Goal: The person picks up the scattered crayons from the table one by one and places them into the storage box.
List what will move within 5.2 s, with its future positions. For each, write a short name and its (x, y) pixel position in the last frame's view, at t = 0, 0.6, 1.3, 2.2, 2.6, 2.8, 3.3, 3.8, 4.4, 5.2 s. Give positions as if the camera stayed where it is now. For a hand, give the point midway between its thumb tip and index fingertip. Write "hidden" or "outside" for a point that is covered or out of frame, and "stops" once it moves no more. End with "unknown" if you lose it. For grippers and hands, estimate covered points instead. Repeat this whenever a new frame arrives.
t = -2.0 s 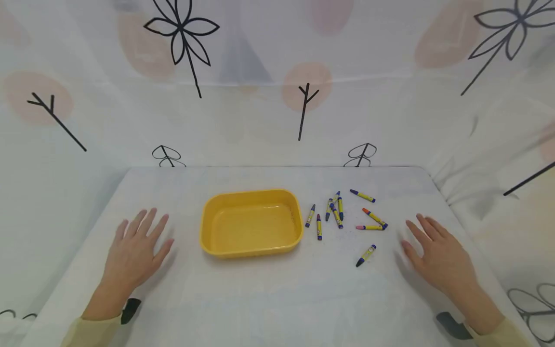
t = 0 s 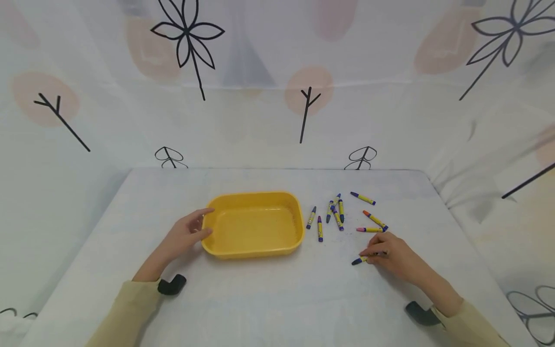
black crayon with yellow wrapper: (364, 258) (356, 246) (304, 210) (246, 211) (243, 216) (245, 219) stops
right hand: (374, 261) (366, 250) (314, 212) (253, 213) (251, 220) (251, 221) (260, 210) (339, 210) (378, 234) (377, 233)

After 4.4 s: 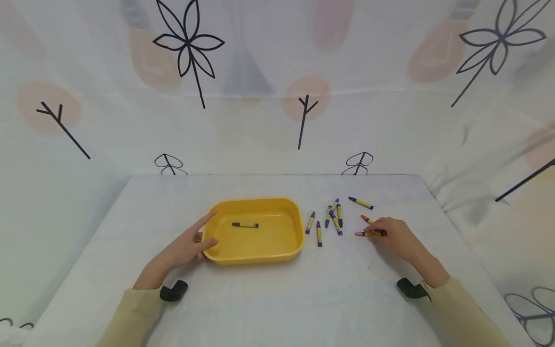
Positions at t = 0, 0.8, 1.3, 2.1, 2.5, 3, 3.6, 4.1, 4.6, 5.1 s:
pink crayon with yellow wrapper: (369, 233) (366, 234) (328, 221) (263, 205) (252, 207) (249, 217) (251, 222) stops
right hand: (376, 238) (375, 237) (336, 224) (270, 208) (257, 209) (256, 220) (258, 216) (310, 203) (383, 219) (382, 227)

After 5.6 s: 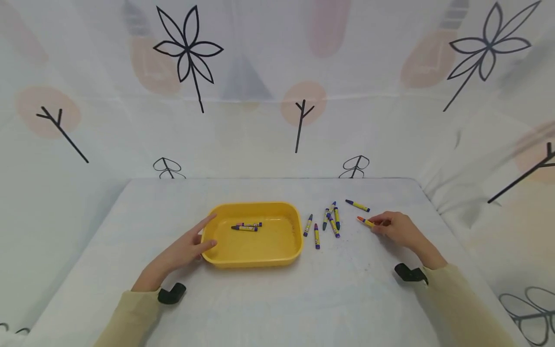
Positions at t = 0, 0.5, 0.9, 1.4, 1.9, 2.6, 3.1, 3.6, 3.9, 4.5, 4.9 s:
orange crayon with yellow wrapper: (369, 225) (332, 209) (287, 206) (257, 208) (251, 215) (244, 220) stops
right hand: (380, 227) (342, 212) (297, 207) (266, 209) (261, 215) (252, 220) (250, 221) (259, 209) (289, 199) (342, 220) (345, 227)

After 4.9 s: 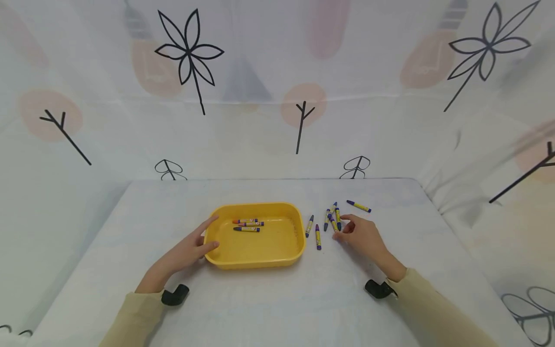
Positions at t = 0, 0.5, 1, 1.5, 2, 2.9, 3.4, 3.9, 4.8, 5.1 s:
lilac crayon with yellow wrapper: (335, 225) (338, 225) (351, 226) (339, 214) (306, 197) (248, 207) (239, 219) (242, 224) stops
right hand: (346, 228) (356, 229) (366, 230) (353, 218) (318, 202) (261, 208) (253, 215) (255, 221) (273, 202) (307, 201)

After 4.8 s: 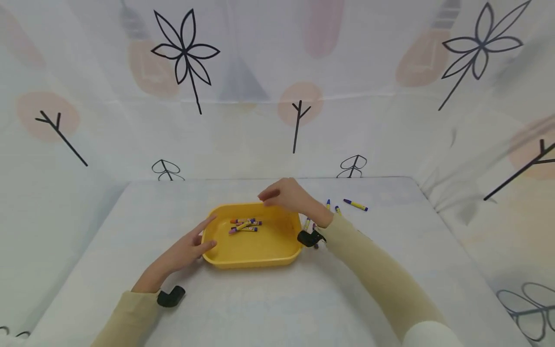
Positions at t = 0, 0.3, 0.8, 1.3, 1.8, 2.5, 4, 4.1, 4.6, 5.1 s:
purple crayon with yellow wrapper: (315, 236) (315, 236) (315, 235) (315, 231) (323, 224) (304, 203) (242, 213) (243, 214) (242, 215) (241, 222)
right hand: (269, 202) (303, 200) (324, 235) (326, 238) (333, 228) (314, 206) (256, 212) (256, 212) (254, 210) (250, 220)

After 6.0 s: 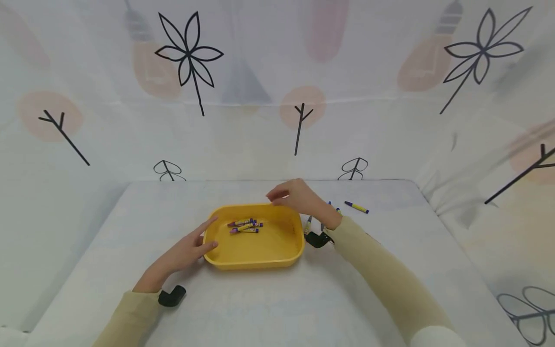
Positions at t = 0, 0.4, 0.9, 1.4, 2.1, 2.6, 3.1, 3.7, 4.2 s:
dark teal crayon with yellow wrapper: (341, 219) (341, 219) (341, 219) (344, 216) (300, 201) (253, 201) (246, 214) (247, 223) (248, 226)
right hand: (278, 201) (328, 204) (347, 214) (350, 211) (304, 199) (257, 200) (251, 215) (252, 220) (258, 211)

